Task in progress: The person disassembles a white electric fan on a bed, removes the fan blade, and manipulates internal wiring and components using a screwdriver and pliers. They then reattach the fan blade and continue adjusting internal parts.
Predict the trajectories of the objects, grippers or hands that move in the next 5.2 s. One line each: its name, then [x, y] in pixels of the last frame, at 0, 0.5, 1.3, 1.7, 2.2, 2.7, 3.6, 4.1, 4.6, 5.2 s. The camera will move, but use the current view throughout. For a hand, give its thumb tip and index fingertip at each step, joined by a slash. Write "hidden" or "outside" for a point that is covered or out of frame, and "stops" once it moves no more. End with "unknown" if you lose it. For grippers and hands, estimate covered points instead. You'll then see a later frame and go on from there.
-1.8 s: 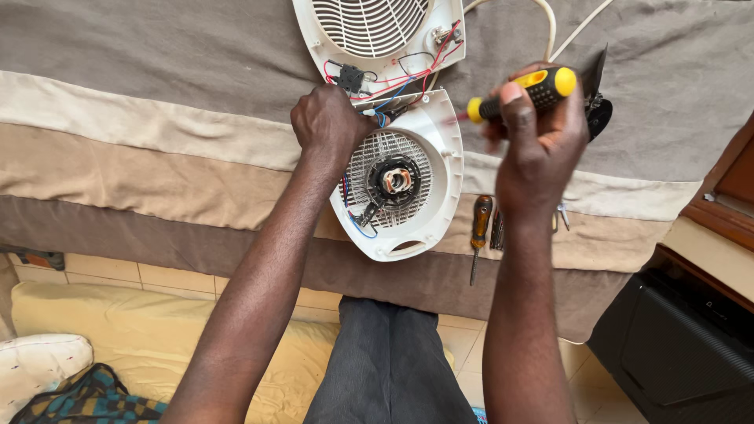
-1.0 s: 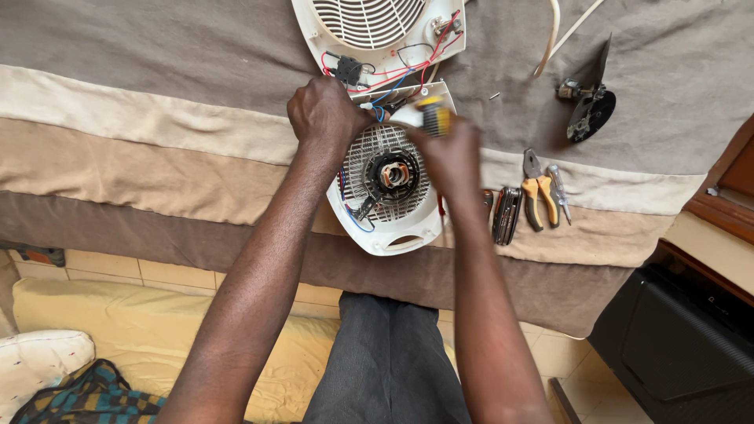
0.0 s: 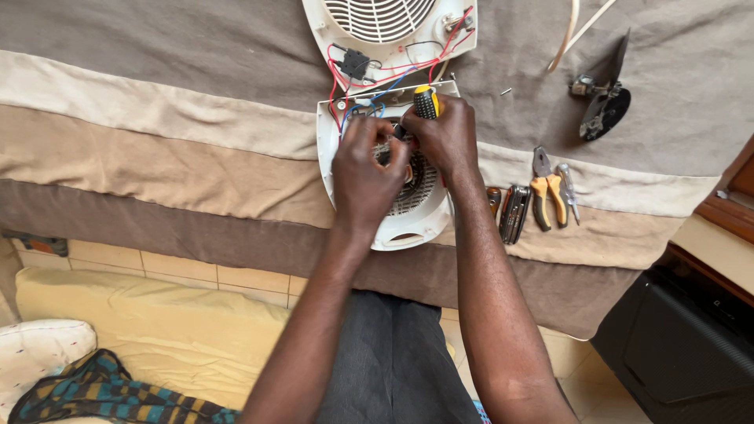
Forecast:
yellow and black screwdriver with red shaft: [425, 105] [432, 106] [431, 109] [435, 109] [462, 109] [515, 94] [451, 211] [435, 232] [399, 229] [424, 248]
white fan rear housing: [391, 168] [391, 168] [391, 168] [391, 168] [391, 168] [391, 168] [385, 162] [354, 183] [310, 178] [292, 185]
white fan front cover with grille: [386, 24] [386, 24] [386, 24] [386, 24] [386, 24] [386, 24] outside [281, 4] [243, 24] [229, 81]
small black wired switch: [399, 131] [398, 114] [395, 132] [393, 127] [396, 120] [390, 116] [286, 118] stops
left hand: [391, 137]/[383, 126] [397, 126]/[385, 103] [409, 135]/[400, 120] [409, 133]/[401, 111] [409, 128]/[397, 106] [400, 123]/[392, 104] [314, 37]/[315, 42] [241, 89]/[245, 80] [207, 85]/[210, 77] [227, 189]/[212, 185]
right hand: [410, 119]/[414, 122] [413, 111]/[417, 105] [411, 122]/[415, 115] [410, 120]/[414, 117] [445, 97]/[448, 104] [499, 99]/[497, 100] [428, 219]/[444, 190] [418, 238]/[431, 198] [377, 224]/[384, 188] [423, 203]/[414, 220]

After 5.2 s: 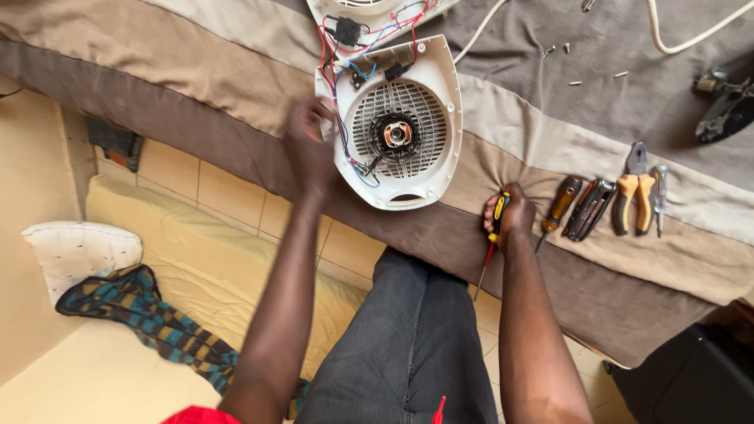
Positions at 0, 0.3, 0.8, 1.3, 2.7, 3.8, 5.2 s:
left hand: [337, 118]/[325, 110] [404, 172]/[383, 127] [399, 152]/[390, 128] [400, 150]/[394, 132] [398, 152]/[398, 135] [389, 159]/[388, 128] [400, 157]/[402, 125]

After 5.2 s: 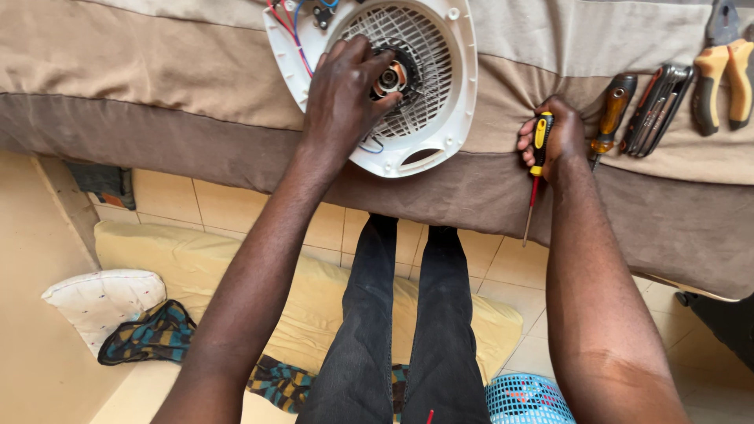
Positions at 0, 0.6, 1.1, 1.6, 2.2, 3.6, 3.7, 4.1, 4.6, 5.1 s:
yellow and black screwdriver with red shaft: [537, 164] [542, 158] [551, 161] [537, 149] [494, 65] [612, 124] [616, 120] [550, 211] [510, 219] [534, 264]
white fan rear housing: [379, 71] [376, 58] [387, 39] outside [370, 22] [491, 63] [492, 59] [510, 9] stops
round black motor with copper coils: [390, 78] [497, 20] stops
left hand: [395, 99]/[387, 54] [310, 68]/[298, 43] outside [305, 4]/outside outside outside outside [299, 12]/[305, 21] [305, 94]/[307, 116] [281, 177]/[282, 194]
right hand: [545, 108]/[533, 116] [548, 103]/[533, 122] [563, 103]/[547, 115] [546, 92]/[527, 113] [466, 30]/[477, 46] [588, 116]/[592, 99] [588, 110]/[591, 94] [589, 160]/[567, 168] [540, 173]/[521, 180] [566, 234]/[574, 222]

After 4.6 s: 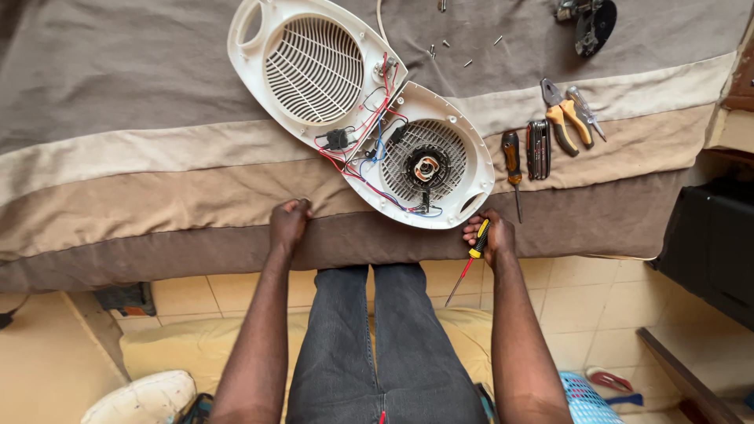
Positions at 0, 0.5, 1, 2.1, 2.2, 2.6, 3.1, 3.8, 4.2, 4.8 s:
yellow and black screwdriver with red shaft: [476, 250] [496, 280] [477, 306] [623, 217] [647, 148] outside outside outside [629, 193] [668, 166]
white power cord with plug: [381, 21] [381, 21] [381, 21] [381, 21] [381, 21] [381, 21] outside [643, 134] [554, 179] [559, 159]
left hand: [306, 201]/[309, 215] [302, 264]/[305, 276] [253, 313]/[259, 323] [442, 269]/[442, 275] [449, 252]/[454, 256] [477, 256]/[481, 256] [514, 238]/[518, 240] [646, 158]/[628, 138] [582, 182]/[571, 175] [541, 193]/[541, 195]
right hand: [486, 211]/[474, 219] [507, 254]/[511, 244] [502, 323]/[491, 304] [610, 211]/[606, 224] [629, 145]/[618, 148] outside outside [717, 141]/[707, 130] [604, 192]/[589, 180] [649, 160]/[635, 166]

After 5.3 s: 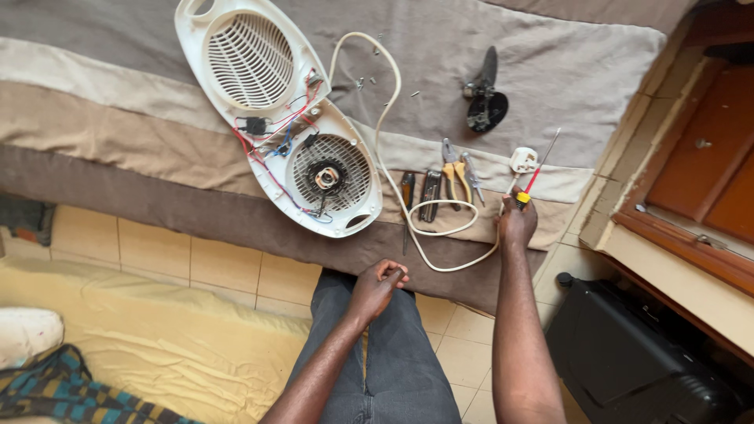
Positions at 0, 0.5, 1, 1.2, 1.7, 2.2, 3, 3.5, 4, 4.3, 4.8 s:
yellow and black screwdriver with red shaft: [524, 196] [522, 209] [514, 250] [584, 225] [572, 192] [563, 164] [402, 239] [386, 226] [331, 178] [334, 172] [329, 172]
white fan front cover with grille: [250, 60] [250, 60] [250, 60] [250, 60] [250, 60] [250, 60] [233, 53] [208, 50] [312, 180] [322, 184] [318, 182]
white power cord with plug: [418, 241] [412, 238] [402, 256] [415, 247] outside [341, 9] stops
left hand: [403, 269]/[406, 270] [431, 245]/[418, 242] [401, 246]/[386, 237] [423, 241]/[416, 234] [475, 17]/[464, 12] [206, 71]/[206, 87] [200, 80]/[207, 74] [182, 96]/[188, 88] [283, 219]/[295, 198] [295, 227]/[309, 213] [293, 223]/[306, 208]
right hand: [507, 195]/[514, 188] [503, 212]/[507, 207] [492, 252]/[490, 252] [555, 223]/[554, 222] outside [547, 155]/[535, 166] [390, 232]/[394, 223] [375, 213]/[378, 204] [325, 192]/[322, 172] [329, 195]/[325, 176] [324, 192]/[320, 174]

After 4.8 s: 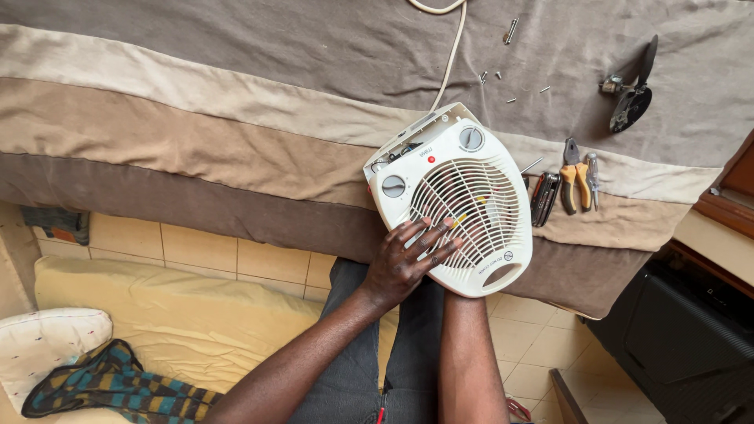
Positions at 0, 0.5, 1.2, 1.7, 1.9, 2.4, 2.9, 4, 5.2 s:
yellow and black screwdriver with red shaft: [481, 201] [511, 236] [542, 260] [548, 262] stops
white fan rear housing: [418, 130] [418, 130] [418, 130] [418, 130] [418, 130] [418, 130] [418, 130] [418, 130] [440, 190]
white fan front cover with grille: [459, 210] [351, 81] [340, 91] [365, 133] stops
round black motor with copper coils: [447, 193] [447, 193] [447, 193] [446, 199] [444, 197] [442, 204] [444, 211] [446, 210] [452, 202]
left hand: [436, 255]/[459, 242] [330, 112]/[306, 82] [300, 114]/[277, 112] [458, 217]/[451, 200] [461, 218]/[451, 192] [460, 221]/[451, 197] [466, 231]/[450, 205] [456, 222]/[450, 192] [403, 227]/[397, 224]
right hand: [464, 219]/[455, 198] [495, 226]/[490, 211] [524, 255]/[536, 261] [520, 283]/[529, 284] [502, 275]/[502, 269] [462, 244]/[464, 236] [468, 238]/[471, 229] [475, 228]/[468, 221] [453, 254]/[457, 244]

